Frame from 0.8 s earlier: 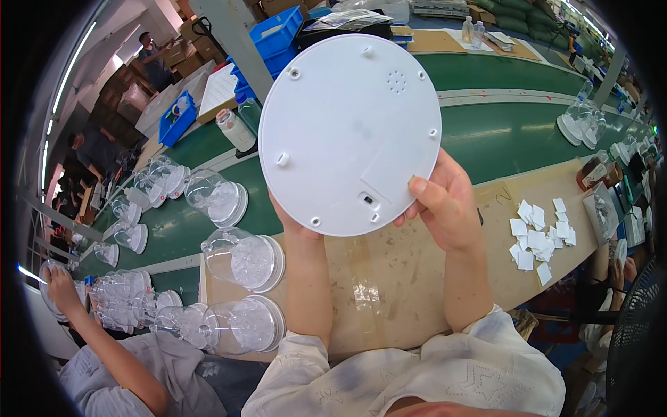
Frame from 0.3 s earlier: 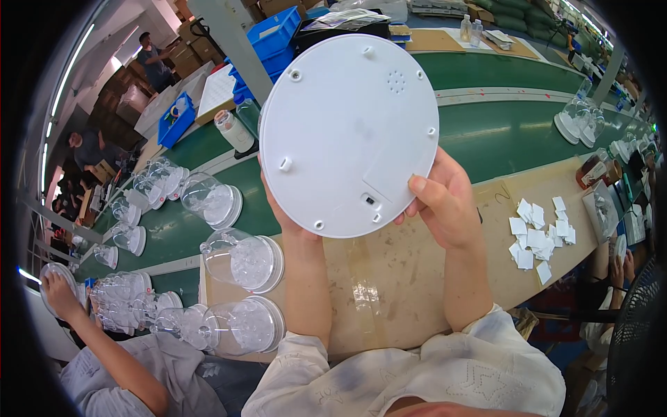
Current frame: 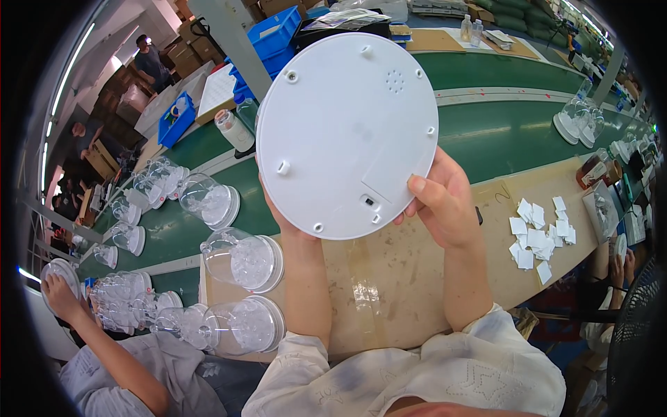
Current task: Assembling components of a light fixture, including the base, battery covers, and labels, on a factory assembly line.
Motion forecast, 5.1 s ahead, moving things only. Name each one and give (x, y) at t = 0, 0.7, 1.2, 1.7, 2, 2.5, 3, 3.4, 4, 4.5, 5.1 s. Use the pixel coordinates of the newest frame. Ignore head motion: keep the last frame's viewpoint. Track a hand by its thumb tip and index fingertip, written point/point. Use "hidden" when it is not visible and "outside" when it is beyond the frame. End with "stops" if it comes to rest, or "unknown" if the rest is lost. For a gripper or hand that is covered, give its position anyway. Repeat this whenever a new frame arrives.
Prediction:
clear dome lamp with white base: (347, 136) (346, 134) (350, 134) (342, 138) (324, 144) (348, 142) (348, 163) (356, 172) (353, 174) (353, 192) (353, 192)
small black plastic case: (478, 216) (478, 216) (478, 216) (478, 216) (478, 216) (478, 216) (478, 216) (478, 216) (478, 216) (478, 216) (464, 224)
right hand: (413, 175)/(393, 144) (414, 172)/(396, 138) (412, 173)/(395, 137) (412, 174)/(394, 139) (416, 187)/(391, 137) (474, 208)/(466, 208) (460, 251)/(455, 251) stops

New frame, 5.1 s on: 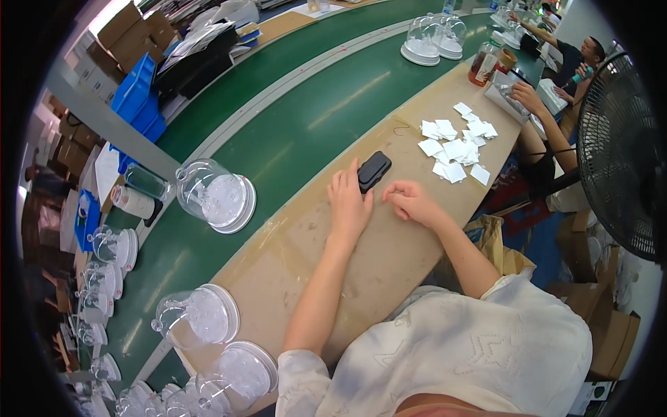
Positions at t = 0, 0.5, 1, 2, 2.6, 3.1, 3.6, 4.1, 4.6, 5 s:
small black plastic case: (373, 171) (388, 167) (387, 170) (379, 182) (380, 184) (386, 175) (385, 170) (381, 170) (379, 170) (385, 170)
left hand: (368, 190)/(354, 159) (377, 187)/(369, 160) (381, 188)/(369, 160) (356, 179)/(354, 168) (351, 178)/(352, 169) (355, 178)/(354, 168) stops
right hand: (388, 199)/(386, 203) (396, 177)/(393, 181) (396, 181)/(388, 187) (400, 177)/(398, 197) (401, 178)/(401, 186) (411, 172)/(411, 174) (413, 171)/(412, 173) (408, 174)/(410, 174) stops

